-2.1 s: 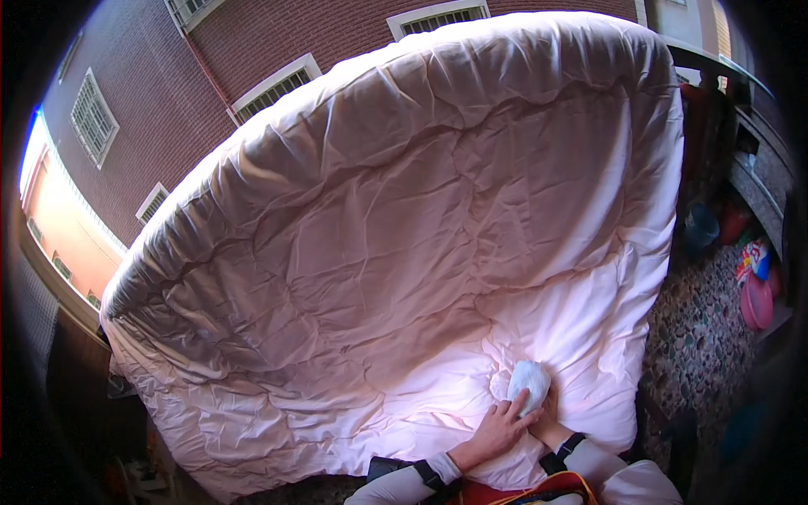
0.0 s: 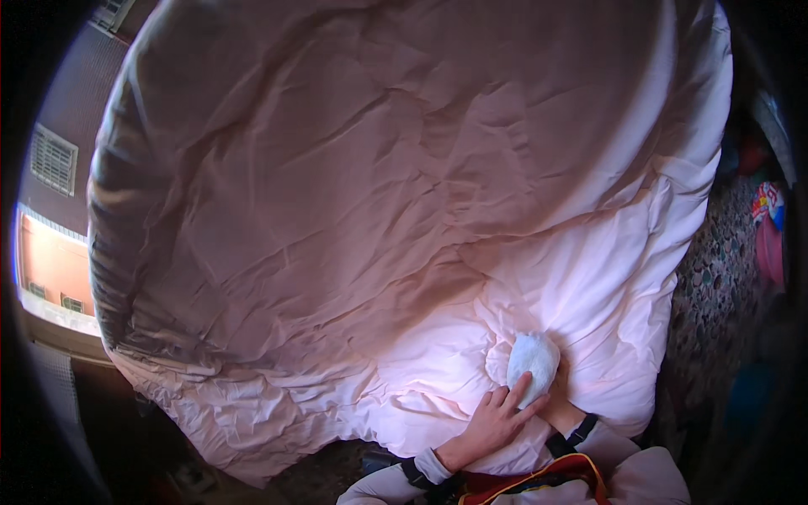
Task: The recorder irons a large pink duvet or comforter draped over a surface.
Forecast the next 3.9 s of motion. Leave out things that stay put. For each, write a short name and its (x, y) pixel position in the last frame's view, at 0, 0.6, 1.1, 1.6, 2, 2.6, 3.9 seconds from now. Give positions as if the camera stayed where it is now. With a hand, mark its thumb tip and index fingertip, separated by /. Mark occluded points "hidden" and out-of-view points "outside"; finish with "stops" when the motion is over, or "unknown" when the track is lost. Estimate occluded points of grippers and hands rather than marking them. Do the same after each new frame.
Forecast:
left hand: (521, 418)/(548, 395) (520, 416)/(548, 392) (523, 406)/(546, 386) (525, 404)/(548, 384) (526, 402)/(551, 382) (526, 406)/(551, 385) (522, 418)/(547, 396)
right hand: (520, 382)/(522, 349) (511, 384)/(515, 350) (512, 374)/(523, 338) (515, 364)/(522, 334) (517, 365)/(529, 332) (523, 368)/(529, 336) (511, 383)/(516, 355)

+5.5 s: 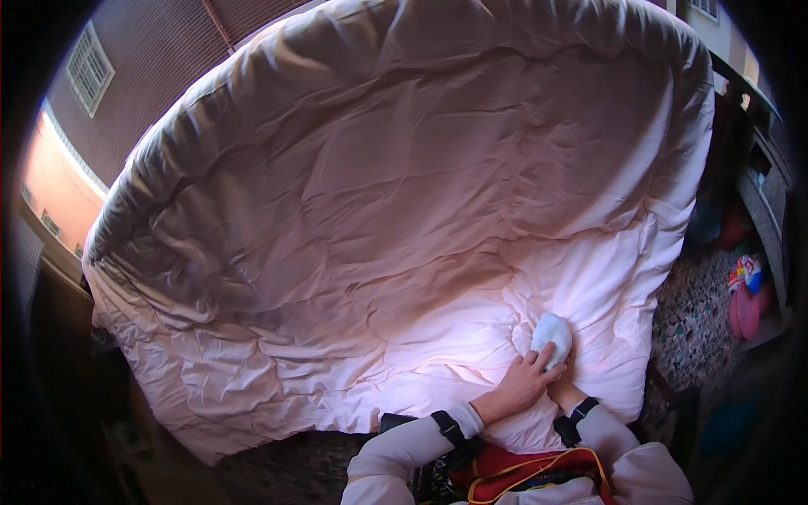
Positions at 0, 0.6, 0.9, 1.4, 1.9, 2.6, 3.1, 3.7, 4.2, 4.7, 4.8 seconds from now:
left hand: (542, 382)/(564, 362) (561, 366)/(568, 354) (560, 366)/(571, 353) (548, 380)/(569, 362) (542, 385)/(566, 363) stops

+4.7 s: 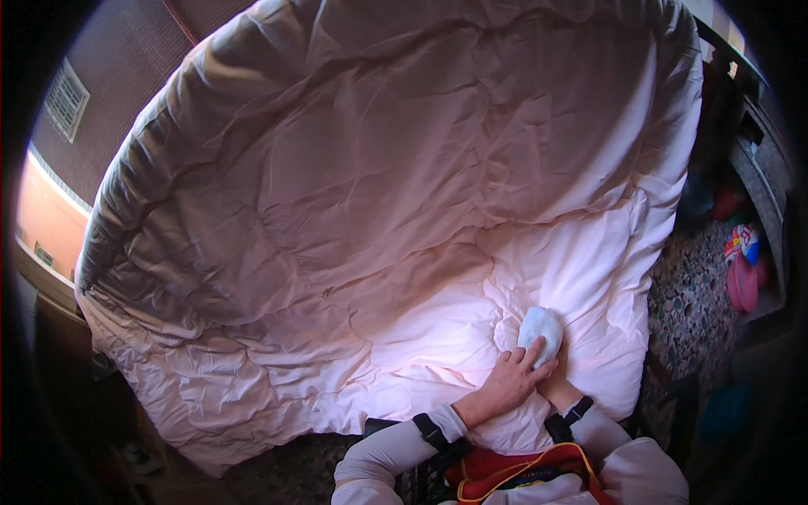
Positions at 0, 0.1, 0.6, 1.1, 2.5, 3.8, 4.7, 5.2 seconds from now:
small white cloth: (540, 333) (542, 335) (534, 341) (537, 337) (541, 337) (533, 349) (537, 340) (540, 336)
right hand: (532, 348)/(534, 323) (527, 354)/(532, 329) (512, 364)/(517, 338) (512, 359)/(521, 332) (522, 359)/(526, 334) (510, 368)/(519, 338) (512, 365)/(524, 336) (515, 361)/(526, 333)

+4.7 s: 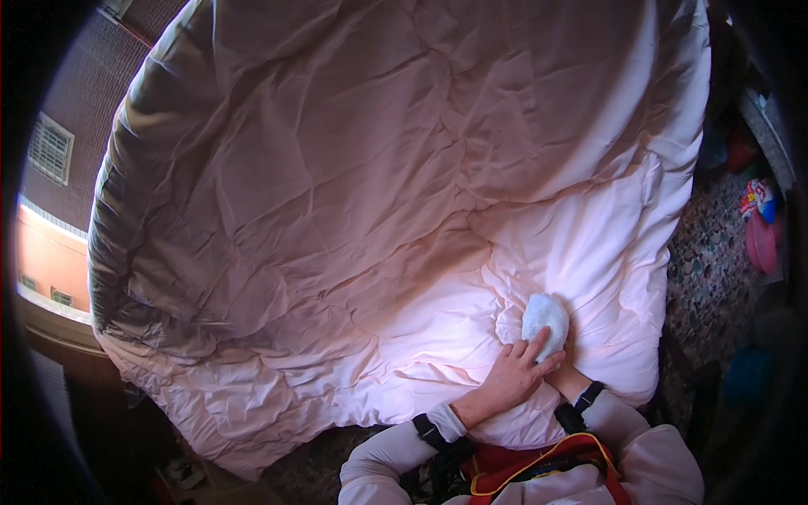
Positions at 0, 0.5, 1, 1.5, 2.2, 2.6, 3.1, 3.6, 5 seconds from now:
right hand: (522, 348)/(533, 316) (524, 344)/(535, 313) (535, 341)/(539, 318) (535, 339)/(544, 312) (532, 339)/(538, 314) (580, 324)/(557, 310) (566, 341)/(547, 324) (574, 331)/(547, 316) (572, 326)/(553, 319)

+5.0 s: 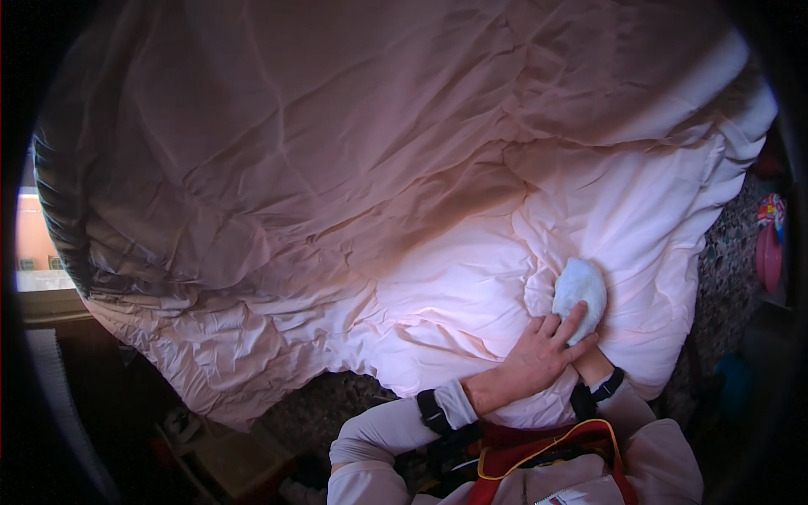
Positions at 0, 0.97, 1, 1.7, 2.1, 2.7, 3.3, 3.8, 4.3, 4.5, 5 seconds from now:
small white cloth: (579, 295) (566, 326) (566, 325) (569, 292) (572, 280) (575, 283) (571, 276) (579, 283) stops
left hand: (563, 357)/(595, 331) (556, 367)/(588, 347) (556, 367)/(588, 347) (556, 354)/(588, 334) (559, 349)/(592, 327) (559, 346)/(590, 326) unknown
right hand: (593, 291)/(571, 277) (569, 324)/(546, 303) (568, 325)/(544, 305) (538, 307)/(561, 272) (536, 295)/(557, 262) (570, 289)/(571, 260) (562, 292)/(571, 262) (564, 295)/(569, 264) (587, 289)/(572, 265) (595, 291)/(574, 267) (595, 289)/(571, 264)

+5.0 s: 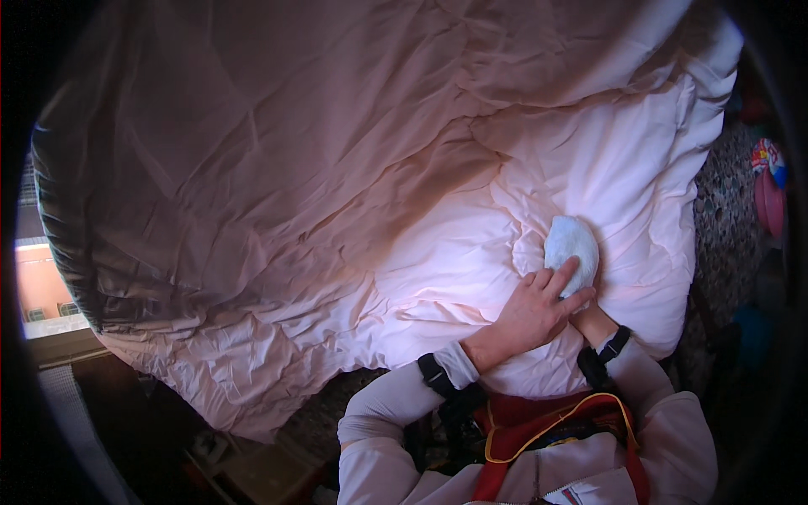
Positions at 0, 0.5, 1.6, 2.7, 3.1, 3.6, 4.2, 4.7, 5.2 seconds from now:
small white cloth: (572, 251) (565, 249) (557, 245) (558, 246) (563, 251) (559, 254) (557, 261) (557, 260) (562, 255)
right hand: (590, 252)/(564, 231) (541, 268)/(548, 232) (536, 265)/(536, 232) (530, 270)/(544, 230) unknown

